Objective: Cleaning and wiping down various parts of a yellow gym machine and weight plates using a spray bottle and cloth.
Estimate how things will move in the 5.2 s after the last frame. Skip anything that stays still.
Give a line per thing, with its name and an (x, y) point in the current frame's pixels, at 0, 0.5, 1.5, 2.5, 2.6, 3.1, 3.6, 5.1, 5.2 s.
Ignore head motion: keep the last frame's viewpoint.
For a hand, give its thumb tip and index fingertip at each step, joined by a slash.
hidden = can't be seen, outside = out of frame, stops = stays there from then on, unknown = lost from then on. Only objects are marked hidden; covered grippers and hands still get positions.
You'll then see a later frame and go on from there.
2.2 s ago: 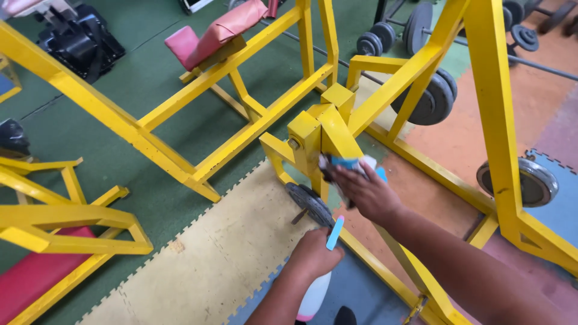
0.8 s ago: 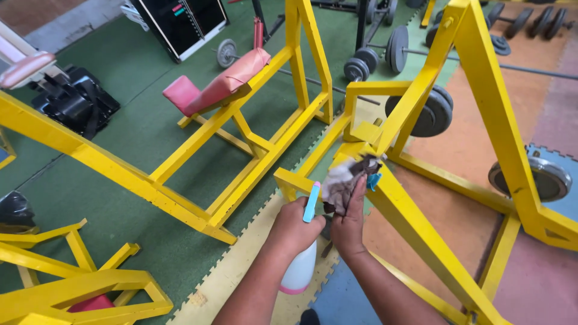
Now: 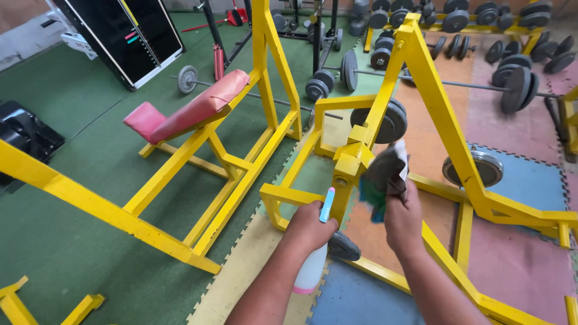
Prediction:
white spray bottle with blue and pink trim: (313, 255) (280, 253) (309, 237) (314, 227) (315, 229) (312, 226) (310, 226) (307, 229) (306, 231)
brown, white and blue cloth: (385, 176) (344, 156) (349, 138) (350, 136) (348, 140) (345, 142) (349, 151) (350, 139) (348, 135)
left hand: (333, 220)/(325, 215) (296, 216)/(291, 208) (328, 199)/(320, 196) (329, 192)/(321, 191) (328, 192)/(321, 191) (325, 190)/(318, 187) (321, 190)/(314, 186) stops
right hand: (386, 194)/(385, 177) (316, 172)/(312, 158) (345, 157)/(339, 138) (342, 140)/(339, 128) (341, 135)/(338, 126) (358, 148)/(350, 146) (327, 169)/(334, 168) (340, 150)/(337, 140) (337, 149)/(337, 143)

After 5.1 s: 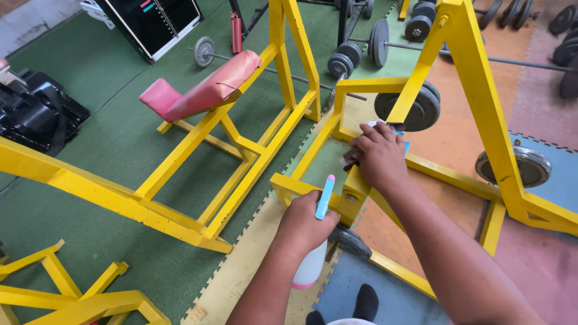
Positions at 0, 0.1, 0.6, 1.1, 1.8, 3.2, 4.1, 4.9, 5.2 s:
white spray bottle with blue and pink trim: (312, 252) (311, 254) (298, 262) (297, 262) (306, 221) (236, 203) (223, 195) (226, 171) (235, 177)
brown, white and blue cloth: (372, 144) (369, 140) (352, 167) (351, 172) (365, 148) (314, 179) (328, 183) (318, 208) (310, 229)
left hand: (332, 212)/(326, 203) (330, 214)/(325, 204) (320, 224)/(315, 213) (319, 224)/(317, 212) (332, 191)/(329, 184) (268, 193)/(274, 186) (252, 184)/(258, 179) (252, 167)/(264, 165) (260, 177)/(270, 175)
right hand: (359, 157)/(356, 145) (356, 155)/(355, 148) (337, 185)/(338, 179) (340, 172)/(344, 162) (357, 142)/(373, 121) (307, 190)/(317, 179) (298, 189)/(311, 172) (301, 204)/(315, 190) (282, 221)/(294, 216)

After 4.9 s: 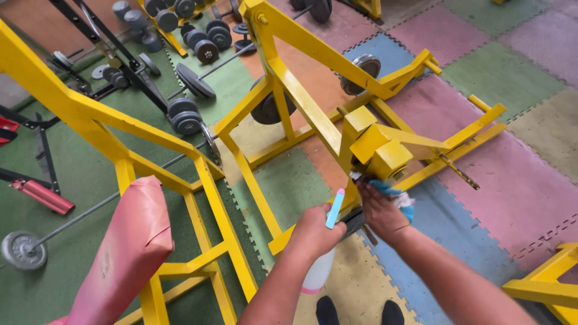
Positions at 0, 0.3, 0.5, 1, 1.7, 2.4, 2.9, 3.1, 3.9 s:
white spray bottle with blue and pink trim: (321, 258) (334, 250) (344, 246) (333, 242) (317, 247) (319, 250) (317, 255) (313, 255) (302, 251)
brown, white and blue cloth: (387, 192) (383, 217) (396, 225) (392, 220) (378, 191) (383, 174) (380, 200) (366, 186) (370, 191)
left hand: (340, 223)/(336, 212) (359, 220)/(353, 212) (371, 215)/(369, 202) (353, 212)/(346, 203) (338, 216)/(333, 204) (338, 218)/(334, 203) (338, 225)/(330, 216) (334, 221)/(328, 213) (319, 218)/(315, 206)
right hand: (370, 207)/(366, 187) (360, 240)/(360, 226) (374, 247)/(371, 235) (378, 248)/(365, 226) (365, 209)/(363, 192) (366, 194)/(364, 176) (363, 222)/(358, 208) (348, 209)/(340, 196) (354, 215)/(351, 203)

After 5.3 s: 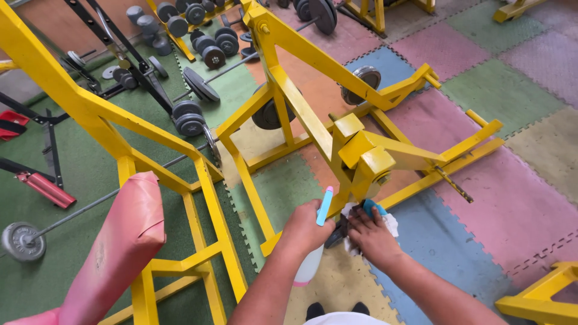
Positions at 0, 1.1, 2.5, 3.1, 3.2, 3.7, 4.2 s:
white spray bottle with blue and pink trim: (312, 253) (298, 212) (271, 201) (281, 202) (282, 200) (280, 195) (273, 196)
brown, white and blue cloth: (368, 219) (339, 220) (337, 181) (353, 183) (352, 189) (342, 168) (339, 177)
left hand: (330, 220)/(324, 205) (321, 189)/(319, 180) (291, 181)/(292, 170) (305, 184)/(311, 172) (306, 182)/(310, 169) (304, 176)/(310, 166) (297, 175)/(303, 163)
right hand: (362, 241)/(352, 228) (330, 233)/(320, 221) (315, 201)/(316, 191) (339, 198)/(341, 183) (333, 200)/(336, 185) (336, 183)/(334, 164) (319, 198)/(314, 182)

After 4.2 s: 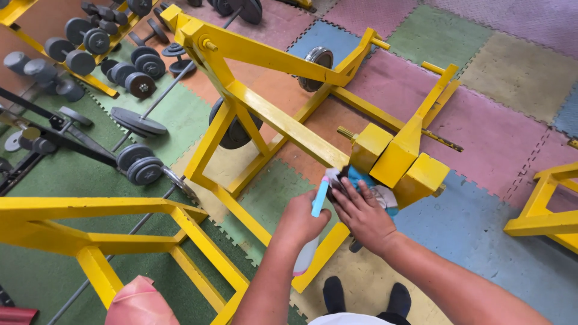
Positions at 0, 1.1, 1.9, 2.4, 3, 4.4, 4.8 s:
white spray bottle with blue and pink trim: (308, 244) (320, 260) (339, 257) (368, 269) (367, 298) (274, 236) (280, 215)
brown, white and blue cloth: (361, 188) (365, 190) (418, 161) (400, 164) (394, 168) (321, 154) (314, 160)
left hand: (327, 211)/(324, 191) (339, 233)/(335, 217) (359, 216)/(352, 195) (388, 222)/(371, 211) (376, 247)/(361, 242) (287, 203)/(280, 190) (296, 190)/(291, 185)
right hand: (349, 219)/(336, 203) (356, 210)/(351, 196) (410, 189)/(390, 179) (395, 188)/(384, 181) (387, 181)/(380, 170) (322, 176)/(319, 157) (305, 177)/(306, 156)

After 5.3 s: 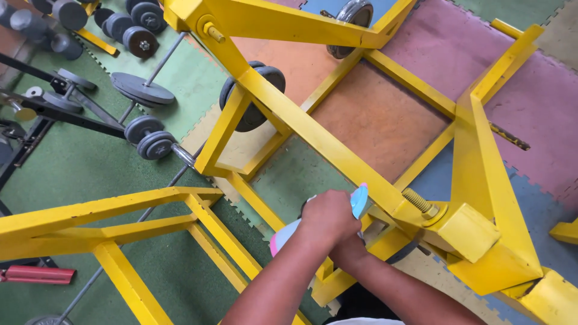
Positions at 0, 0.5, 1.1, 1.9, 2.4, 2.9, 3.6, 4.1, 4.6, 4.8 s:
white spray bottle with blue and pink trim: (307, 227) (297, 221) (279, 237) (309, 263) (297, 252) (274, 210) (259, 155) (271, 196) (304, 255) (313, 268)
brown, white and blue cloth: (312, 202) (371, 179) (307, 119) (374, 170) (359, 158) (302, 109) (265, 76) (272, 88) (330, 130) (358, 154)
left hand: (350, 222)/(347, 211) (315, 193)/(309, 184) (289, 202)/(282, 188) (327, 229)/(319, 218) (312, 217)/(306, 206) (281, 172)/(275, 165) (262, 115)/(258, 114) (275, 157)/(271, 148) (314, 214)/(306, 192) (328, 228)/(321, 212)
right hand: (315, 231)/(315, 210) (367, 201)/(367, 170) (299, 141)/(283, 118) (361, 196)/(356, 169) (349, 172)/(354, 147) (292, 124)/(291, 98) (261, 83)/(257, 59) (268, 93)/(291, 75) (328, 152)/(353, 118) (361, 178)/(352, 152)

